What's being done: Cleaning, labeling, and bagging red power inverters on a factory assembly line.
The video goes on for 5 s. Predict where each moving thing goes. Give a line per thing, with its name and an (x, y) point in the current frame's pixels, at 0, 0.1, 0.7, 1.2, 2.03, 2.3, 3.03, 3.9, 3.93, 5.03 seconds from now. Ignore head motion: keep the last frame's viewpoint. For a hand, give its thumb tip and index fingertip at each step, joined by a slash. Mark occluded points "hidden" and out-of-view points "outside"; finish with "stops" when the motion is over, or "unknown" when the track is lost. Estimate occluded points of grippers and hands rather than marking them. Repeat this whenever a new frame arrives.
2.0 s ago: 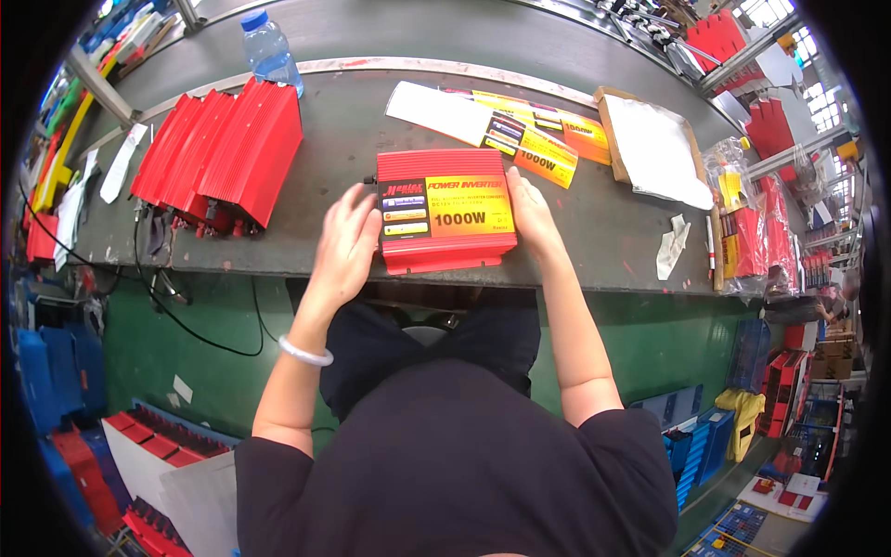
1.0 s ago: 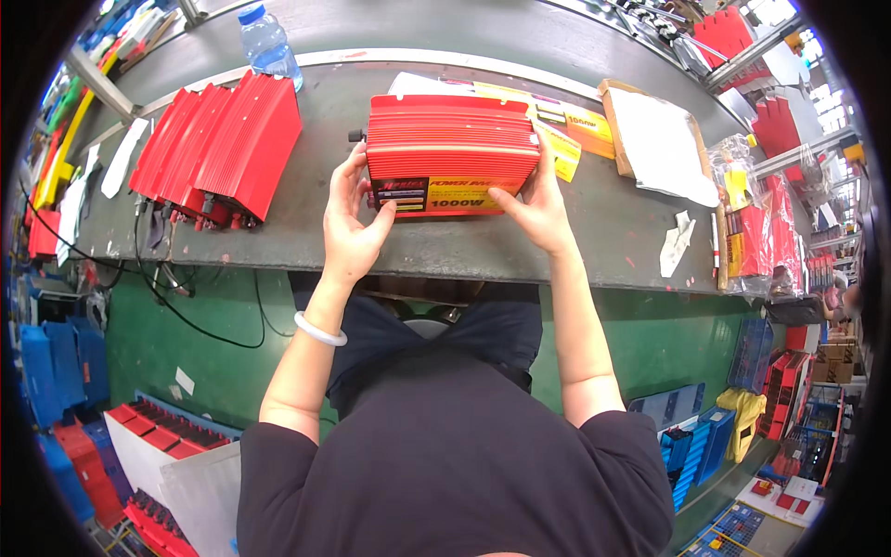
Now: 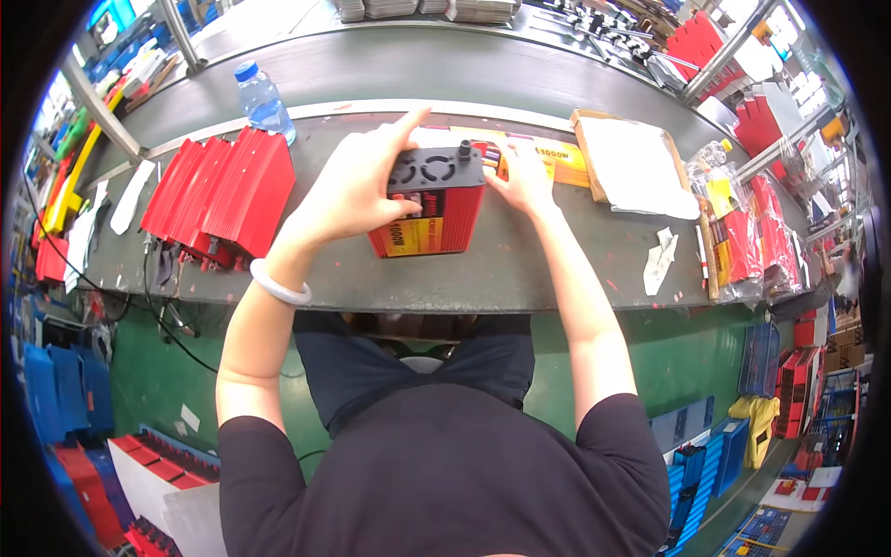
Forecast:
clear plastic bag: hidden hidden hidden hidden (637, 169) (603, 213) (558, 266) (619, 304) (621, 323) (452, 216)
left hand: (410, 204)/(428, 103) (418, 210)/(448, 112) (381, 192)/(336, 113) (306, 207)/(295, 172) (548, 304)/(545, 271) (588, 232)/(582, 222) (567, 255)/(567, 257) (536, 220)/(608, 248) (533, 221)/(610, 253) (352, 165)/(365, 159)
right hand: (486, 171)/(501, 140) (487, 171)/(499, 142) (480, 179)/(481, 153) (571, 145)/(583, 138) (655, 164)/(647, 170) (586, 232)/(584, 235) (573, 266)/(569, 270) (605, 430)/(598, 412) (630, 414)/(617, 404) (516, 138)/(509, 147)

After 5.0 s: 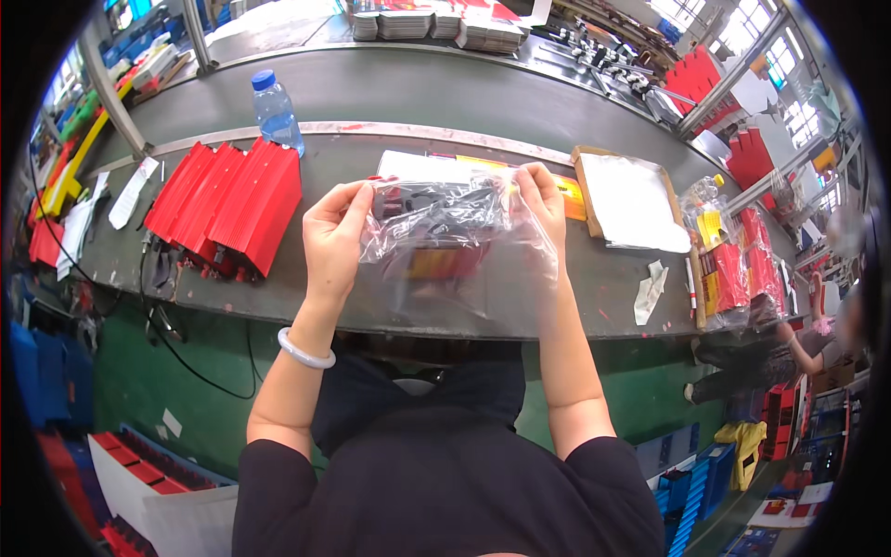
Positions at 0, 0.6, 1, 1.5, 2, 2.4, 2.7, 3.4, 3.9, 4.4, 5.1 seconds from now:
red power inverter with yellow 1000W label: (439, 230) (439, 230) (439, 230) (439, 230) (439, 230) (439, 230) (439, 230) (439, 230) (439, 230) (445, 233) (377, 263)
clear plastic bag: (457, 244) (455, 247) (442, 255) (442, 242) (430, 206) (437, 208) (431, 237) (433, 233) (429, 232) (439, 232) (378, 251)
left hand: (364, 188)/(377, 183) (370, 180)/(393, 182) (359, 200)/(385, 192) (367, 204)/(373, 192) (372, 223)/(377, 214) (351, 227)/(363, 212) (360, 222)/(367, 205) (364, 230)/(366, 226) (425, 189)/(410, 108) (412, 257)/(427, 199) (316, 262)/(326, 225)
right hand: (520, 171)/(514, 180) (508, 173)/(498, 174) (522, 199)/(508, 193) (511, 202)/(506, 199) (499, 214)/(496, 209) (517, 226)/(501, 212) (514, 238)/(497, 230) (489, 257)/(489, 247) (484, 266)/(491, 261) (490, 238)/(485, 233) (476, 222)/(473, 192)

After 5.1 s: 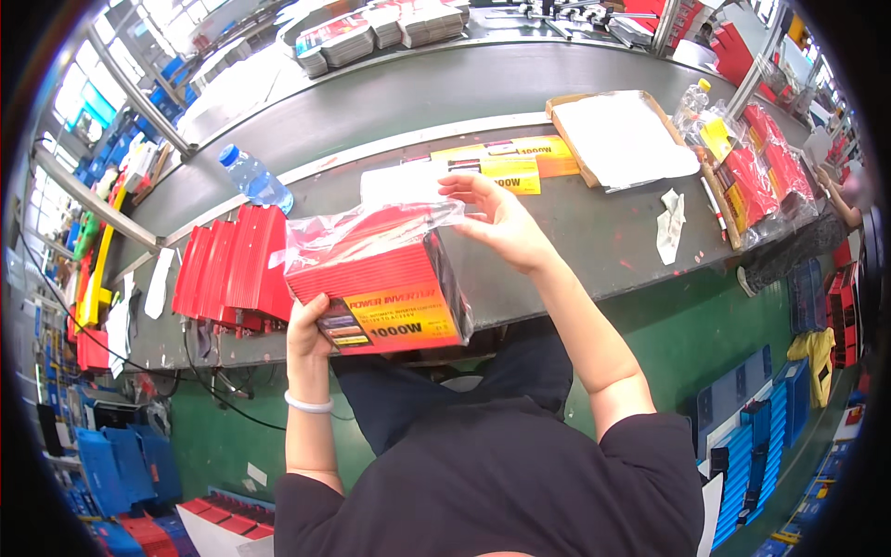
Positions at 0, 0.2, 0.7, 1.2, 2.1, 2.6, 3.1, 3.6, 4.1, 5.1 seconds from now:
red power inverter with yellow 1000W label: (376, 283) (384, 285) (398, 301) (396, 294) (490, 231) (621, 209) (714, 233) (733, 218) (753, 200) (716, 208)
clear plastic bag: (379, 270) (387, 273) (392, 288) (400, 280) (512, 223) (663, 203) (724, 231) (741, 217) (752, 196) (716, 203)
left hand: (323, 298)/(327, 261) (327, 301)/(339, 268) (345, 322)/(349, 279) (326, 301)/(350, 276) (405, 222)/(426, 214) (538, 194)/(535, 159) (672, 200)/(654, 132) (572, 173)/(555, 78) (452, 242)/(399, 172) (287, 295)/(239, 305)
right hand: (452, 216)/(443, 187) (436, 232)/(419, 195) (426, 203)/(429, 198) (468, 179)/(465, 179) (519, 232)/(528, 179) (608, 248)/(607, 198) (711, 276)/(721, 258) (722, 238)/(740, 235) (734, 232)/(754, 233) (317, 228)/(304, 203)

